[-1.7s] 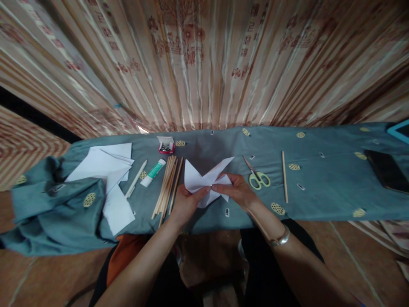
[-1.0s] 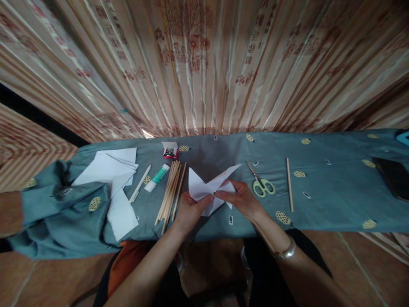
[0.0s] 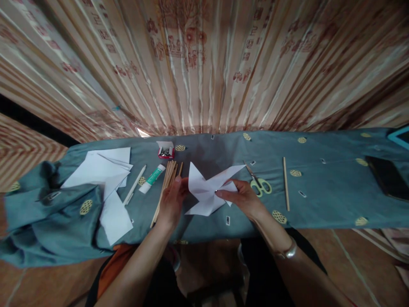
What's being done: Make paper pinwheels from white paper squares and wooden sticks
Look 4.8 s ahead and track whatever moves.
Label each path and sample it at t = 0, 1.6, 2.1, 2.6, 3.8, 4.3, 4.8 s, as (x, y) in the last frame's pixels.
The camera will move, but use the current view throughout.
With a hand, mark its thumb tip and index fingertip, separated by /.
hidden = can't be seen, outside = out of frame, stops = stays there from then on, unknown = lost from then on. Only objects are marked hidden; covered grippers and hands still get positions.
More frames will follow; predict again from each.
white paper pinwheel: (214, 189) hidden hidden (261, 247) (226, 201) (228, 201) (228, 193)
single wooden stick: (286, 183) (286, 183) (288, 173) (221, 203) (216, 201) (217, 202) (219, 202)
left hand: (183, 175)/(192, 180) (286, 171)/(287, 164) (295, 164)/(290, 160) (232, 195)/(228, 190) (215, 203)/(208, 202) unknown

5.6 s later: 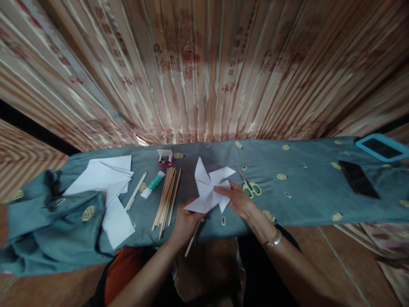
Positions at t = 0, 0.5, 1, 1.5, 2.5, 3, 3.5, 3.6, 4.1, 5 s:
white paper pinwheel: (212, 186) (219, 199) (222, 210) (220, 213) stops
single wooden stick: (199, 222) (213, 240) (221, 257) (222, 259) (223, 260) (228, 259) (221, 260) (218, 259) (223, 260) (224, 260)
left hand: (209, 210)/(205, 213) (224, 229)/(221, 225) (232, 246)/(227, 236) (230, 248)/(228, 246) (231, 250)/(231, 256) (234, 248)/(234, 254) (227, 250)/(230, 255) (225, 250)/(228, 256) (228, 249)/(231, 256) (227, 249)/(231, 256)
right hand: (213, 188)/(214, 187) (217, 201)/(220, 197) (222, 213)/(224, 209) (223, 215)/(225, 212) stops

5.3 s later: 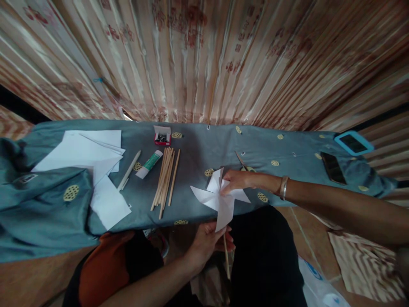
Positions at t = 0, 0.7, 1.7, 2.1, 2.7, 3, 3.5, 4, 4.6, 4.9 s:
white paper pinwheel: (220, 194) (220, 181) (220, 188) (220, 189) (221, 189) (221, 188) (225, 174) (198, 132) (201, 128) (204, 125)
single wooden stick: (224, 235) (224, 220) (227, 224) (228, 225) (228, 225) (228, 226) (228, 211) (209, 166) (206, 162) (208, 159)
left hand: (230, 225)/(230, 231) (230, 212)/(230, 218) (234, 216)/(232, 223) (234, 215)/(232, 224) (234, 215)/(232, 224) (234, 216)/(233, 224) (236, 203)/(233, 209) (215, 158)/(212, 163) (212, 155)/(209, 157) (213, 155)/(209, 155)
right hand: (220, 197)/(224, 195) (222, 183)/(219, 181) (222, 191)/(225, 187) (221, 191)/(223, 187) (221, 191)/(222, 187) (221, 191)/(226, 189) (234, 155)/(231, 164) (223, 170)/(221, 176) (207, 183)/(205, 183) (206, 181)/(206, 180)

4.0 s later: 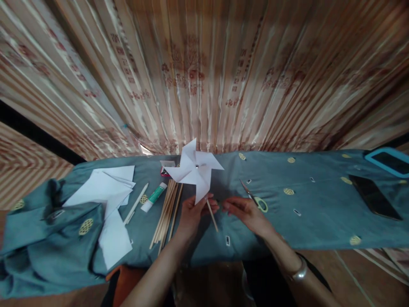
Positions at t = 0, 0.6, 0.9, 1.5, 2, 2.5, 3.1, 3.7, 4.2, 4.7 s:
white paper pinwheel: (196, 167) (200, 163) (203, 160) (207, 156) (220, 162) (216, 159) (217, 160) (225, 165) (221, 162) (217, 159)
single wooden stick: (208, 201) (205, 196) (207, 192) (211, 188) (218, 193) (214, 189) (215, 190) (220, 196) (216, 192) (213, 189)
left hand: (211, 194)/(212, 196) (210, 189)/(209, 189) (210, 189)/(209, 188) (215, 194)/(213, 193) (220, 201)/(219, 199) (217, 198)/(216, 196) (217, 198)/(217, 197) (221, 203)/(220, 202) (217, 200)/(217, 199) (215, 198)/(215, 196)
right hand: (224, 204)/(223, 209) (206, 219)/(206, 218) (206, 216)/(208, 214) (225, 194)/(224, 197) (244, 172)/(243, 172) (228, 186)/(227, 188) (222, 189)/(218, 196) (253, 165)/(250, 158) (244, 169)/(243, 171) (232, 182)/(232, 190)

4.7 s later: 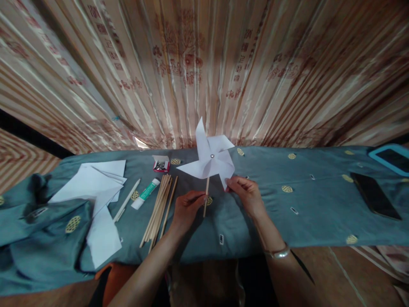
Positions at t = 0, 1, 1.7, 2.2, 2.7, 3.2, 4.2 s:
white paper pinwheel: (212, 156) (215, 158) (220, 162) stops
single wooden stick: (207, 188) (209, 191) (213, 193) stops
left hand: (208, 197)/(208, 195) (210, 199)/(210, 197) (213, 202)/(213, 202) stops
right hand: (226, 181)/(227, 189) (211, 192)/(212, 202) (237, 170)/(235, 166) (235, 174)/(233, 171) (237, 174)/(235, 171) (233, 178)/(230, 175) (244, 171)/(241, 167)

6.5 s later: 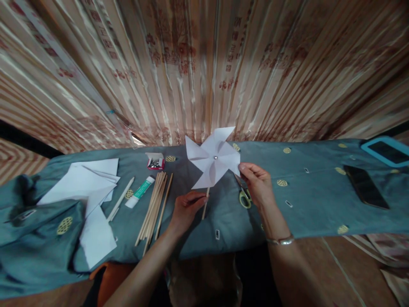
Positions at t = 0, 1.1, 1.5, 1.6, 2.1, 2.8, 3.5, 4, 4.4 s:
right hand: (238, 166)/(239, 166) (221, 179)/(223, 183) (215, 183)/(216, 187) (213, 184)/(215, 187) (237, 171)/(235, 177) (239, 165)/(237, 165) (231, 174)/(230, 178) (224, 179)/(225, 187) (216, 183)/(216, 191)

